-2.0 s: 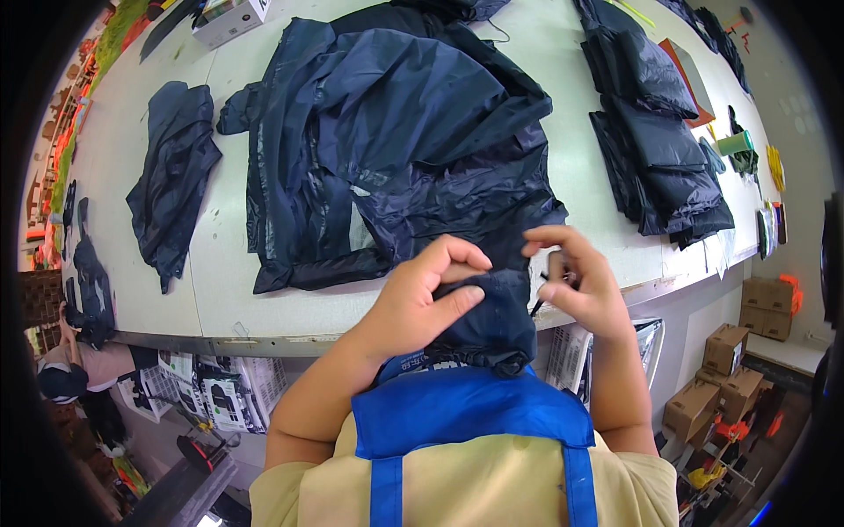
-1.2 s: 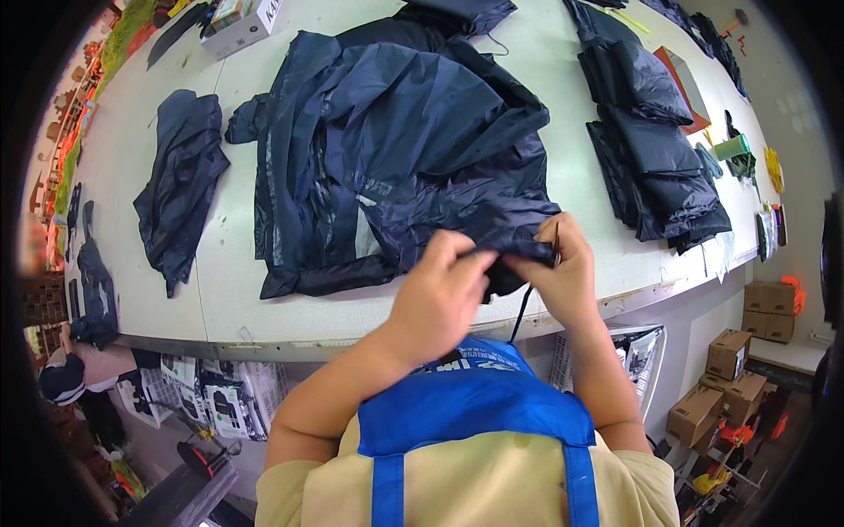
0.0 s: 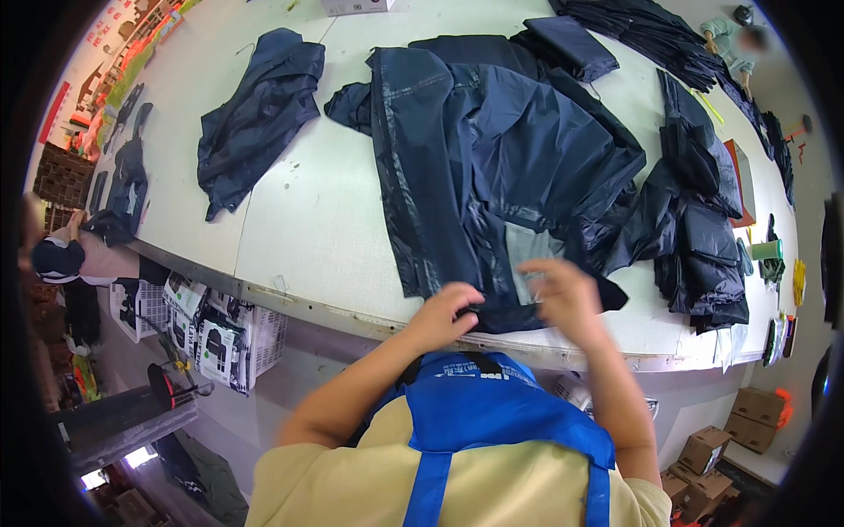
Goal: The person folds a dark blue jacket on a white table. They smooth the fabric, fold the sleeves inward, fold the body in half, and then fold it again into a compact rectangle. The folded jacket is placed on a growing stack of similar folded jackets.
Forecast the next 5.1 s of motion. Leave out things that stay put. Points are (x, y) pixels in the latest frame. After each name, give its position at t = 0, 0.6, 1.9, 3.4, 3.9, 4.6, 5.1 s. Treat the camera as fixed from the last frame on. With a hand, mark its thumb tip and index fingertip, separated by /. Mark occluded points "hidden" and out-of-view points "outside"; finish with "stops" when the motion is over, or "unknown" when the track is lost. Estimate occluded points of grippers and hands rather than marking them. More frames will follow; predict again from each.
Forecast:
dark blue jacket: (494, 184) (492, 192) (508, 191) (517, 191) stops
thread snips on a black cord: (538, 283) (532, 335) (552, 303) (566, 306) (538, 310) (551, 302) (547, 317)
left hand: (465, 319)/(470, 296) (418, 266)/(420, 250) (459, 272)/(460, 253) (501, 319)/(499, 303) (501, 322)/(504, 288) (499, 324)/(500, 289) (498, 325)/(491, 289)
right hand: (543, 285)/(537, 272) (528, 333)/(522, 326) (513, 319)/(517, 301) (534, 309)/(536, 298) (539, 328)/(542, 287) (536, 320)/(542, 288) (517, 319)/(524, 319)

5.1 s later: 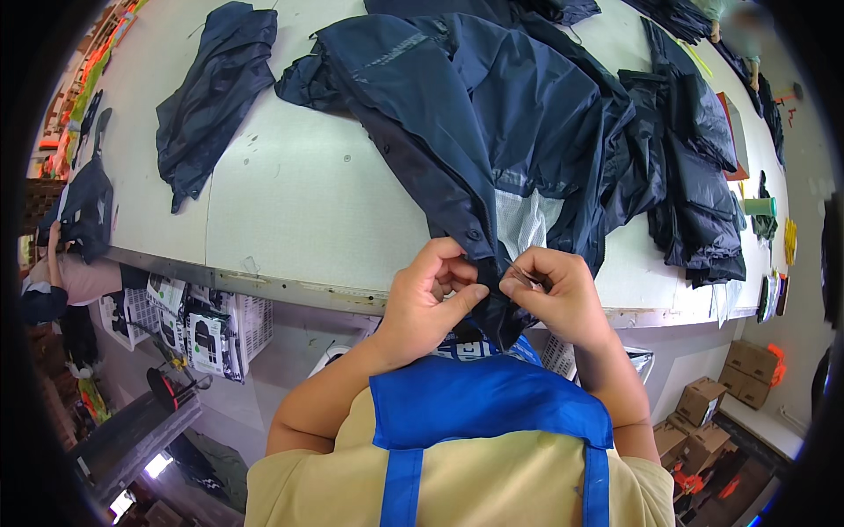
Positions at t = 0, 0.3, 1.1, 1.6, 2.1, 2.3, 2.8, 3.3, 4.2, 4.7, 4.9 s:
dark blue jacket: (496, 140) (498, 140) (499, 139) (494, 139) (480, 151) (491, 157) (489, 175) (515, 169) (562, 186) (572, 180) (572, 188)
thread snips on a black cord: (538, 281) (555, 256) (531, 273) (523, 280) (562, 318) (612, 331) (595, 293) (550, 214) (504, 187) (490, 180) (539, 194)
left hand: (482, 293)/(472, 253) (481, 289)/(470, 239) (482, 290)/(471, 240) (485, 294)/(483, 258) (404, 173)/(416, 164) (363, 150)/(359, 137) (348, 190)/(336, 146) (438, 236)/(420, 173) (332, 176)/(324, 176) (440, 228)/(441, 206) (467, 276)/(467, 236)
right hand: (503, 285)/(511, 284) (543, 269)/(536, 260) (510, 295)/(517, 265) (527, 290)/(539, 267) (560, 331)/(542, 318) (605, 350)/(592, 338) (623, 332)/(617, 322) (521, 233)/(511, 171) (658, 161)/(656, 151) (480, 191)/(477, 168) (520, 217)/(498, 193)

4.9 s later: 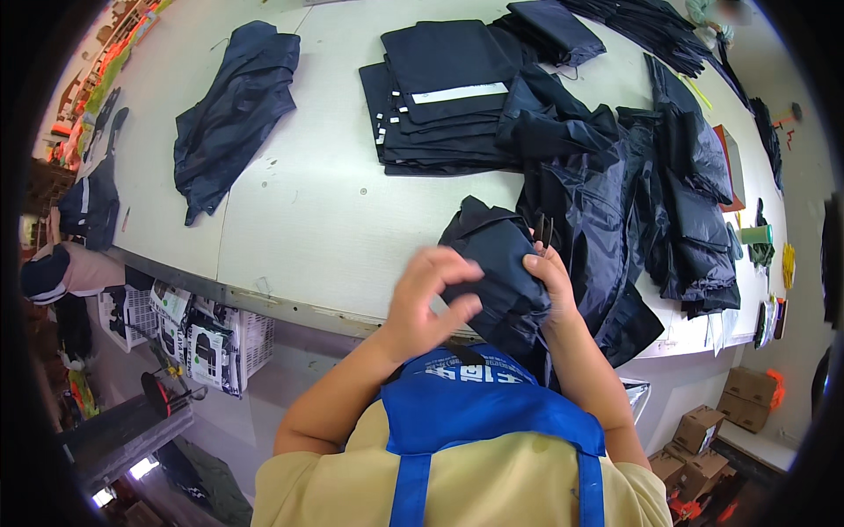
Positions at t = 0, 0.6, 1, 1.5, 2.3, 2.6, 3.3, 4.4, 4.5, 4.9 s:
dark blue jacket: (574, 231) (567, 239) (564, 240) (560, 237) (563, 236) (564, 236) (570, 230) (548, 249) (549, 249) (561, 229)
thread snips on a black cord: (543, 236) (565, 241) (549, 324) (526, 341) (512, 301) (520, 308) (542, 246) (618, 227) (619, 228) (616, 242)
left hand: (478, 308)/(479, 272) (461, 288)/(466, 253) (477, 293)/(481, 262) (485, 284)/(470, 270) (494, 290)/(476, 276) (491, 289)/(475, 274) (486, 317)/(510, 296) (512, 205)/(523, 140) (527, 198)/(543, 135) (485, 63)/(484, 68)
right hand: (526, 256)/(507, 233) (549, 252)/(527, 233) (532, 309)/(516, 279) (512, 327)/(516, 303) (520, 317)/(524, 290) (529, 320)/(537, 285) (496, 281)/(499, 248) (605, 222)/(620, 223) (605, 222)/(620, 222) (605, 234)/(621, 236)

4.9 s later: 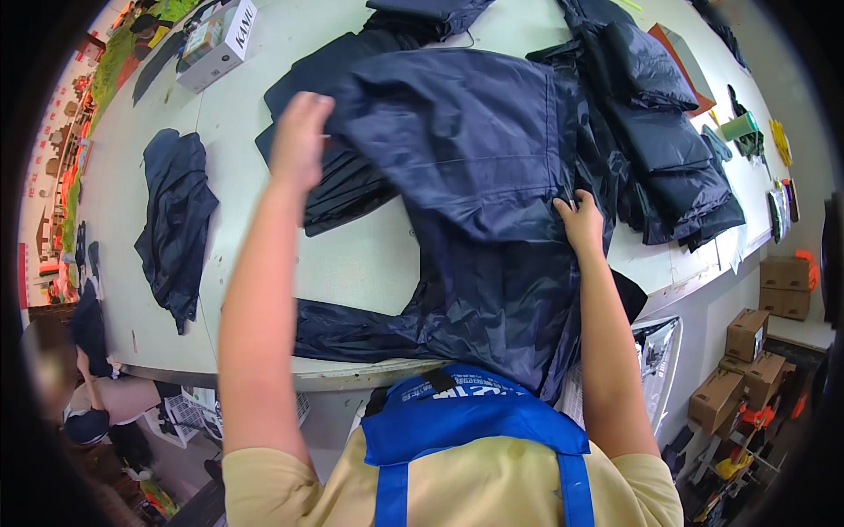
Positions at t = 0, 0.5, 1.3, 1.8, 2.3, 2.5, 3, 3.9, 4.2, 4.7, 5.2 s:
dark blue jacket: (494, 224) (474, 229) (418, 244) (395, 235) (386, 235) (397, 234) (386, 260) (368, 272) (373, 264) (397, 264) (443, 234)
thread snips on a black cord: (575, 203) (567, 182) (482, 137) (406, 120) (545, 19) (624, 15) (592, 50) (402, 275) (376, 313) (441, 180) (525, 111)
left hand: (331, 97)/(337, 99) (380, 221)/(325, 198) (259, 263)/(226, 248) (271, 212)/(285, 199) (218, 260)/(243, 251) (217, 281)/(232, 247) (253, 324)/(247, 276) (330, 337)/(341, 301) (341, 337)/(356, 302) (320, 363)/(332, 342) (360, 263)/(325, 210)
right hand: (557, 200)/(579, 192) (554, 187)/(555, 177) (476, 144)/(477, 126) (418, 116)/(402, 115) (530, 28)/(526, 21) (610, 23)/(610, 25) (567, 111)/(559, 94) (408, 304)/(383, 253) (396, 323)/(371, 301) (422, 208)/(425, 167) (514, 124)/(524, 118)

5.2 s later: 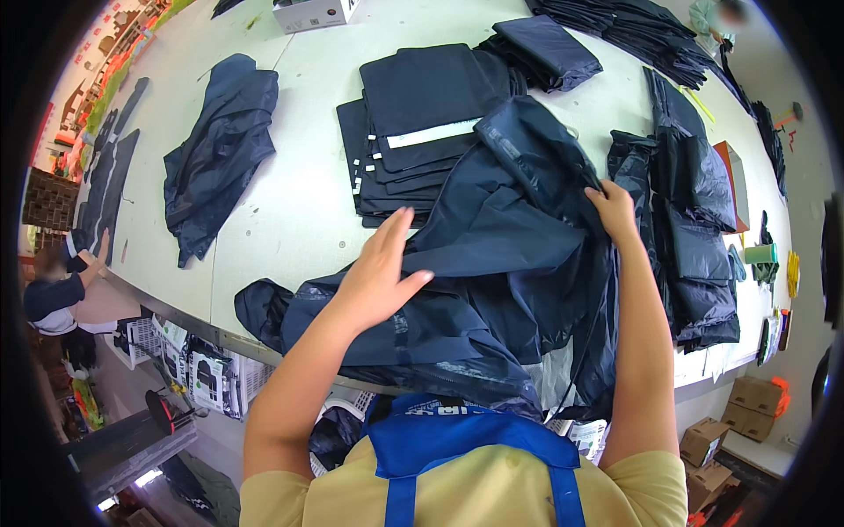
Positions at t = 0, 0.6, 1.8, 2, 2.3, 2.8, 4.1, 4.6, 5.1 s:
dark blue jacket: (488, 270) (551, 278) (464, 303) (461, 306) (464, 313) (464, 324) (387, 351) (402, 358) (433, 340)
thread snips on a black cord: (601, 190) (751, 300) (571, 225) (538, 299) (511, 405) hidden (371, 242) (373, 201) (436, 177)
left hand: (425, 276)/(409, 212) (541, 185)/(544, 184) (420, 270)/(412, 223) (470, 253)/(442, 211) (501, 298)/(516, 270) (416, 321)/(416, 263) (375, 335)/(389, 314) (444, 345)/(438, 312) (434, 279)/(435, 265)
right hand: (589, 197)/(597, 194) (743, 296)/(739, 285) (569, 233)/(581, 224) (547, 296)/(546, 288) (512, 400)/(507, 391) (672, 241)/(669, 251) (368, 298)/(377, 284) (363, 255)/(370, 242) (429, 234)/(413, 226)

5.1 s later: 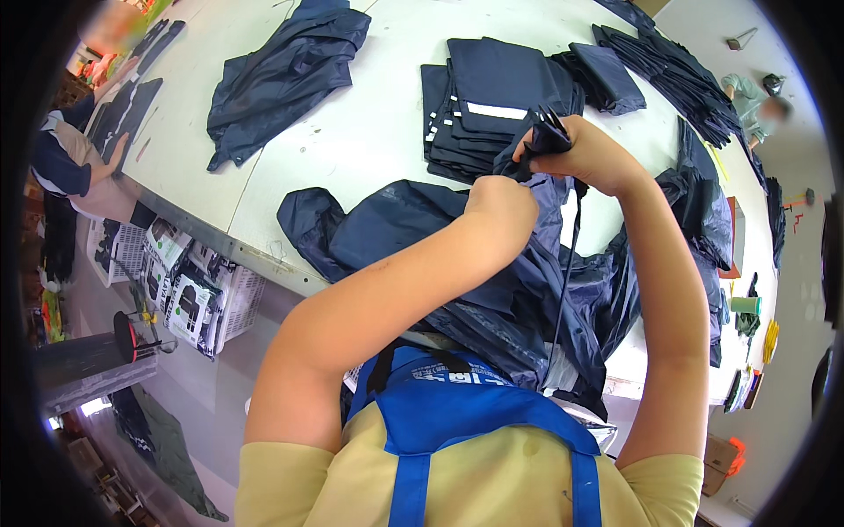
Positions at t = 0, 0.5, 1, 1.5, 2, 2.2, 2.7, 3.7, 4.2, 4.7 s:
dark blue jacket: (501, 270) (499, 264) (468, 261) (486, 264) (491, 261) (489, 259) (488, 265) (538, 279) (483, 254) (459, 250)
thread snips on a black cord: (554, 126) (523, 171) (500, 204) (484, 227) (483, 233) (471, 255) (525, 238) (600, 255) (790, 330) (637, 274)
left hand: (508, 219)/(511, 208) (347, 288)/(333, 267) (409, 220)/(403, 184) (428, 238)/(417, 230) (435, 236)/(432, 233) (437, 237)/(434, 235) (458, 243)/(460, 239) (524, 314)/(528, 269) (320, 98)/(292, 134) (330, 71)/(307, 107)
right hand: (535, 168)/(521, 160) (604, 132)/(603, 134) (441, 293)/(431, 276) (477, 241)/(476, 223) (470, 246)/(468, 229) (456, 265)/(455, 247) (487, 252)/(485, 244) (540, 261)/(549, 249) (786, 313)/(788, 317) (577, 323)/(603, 289)

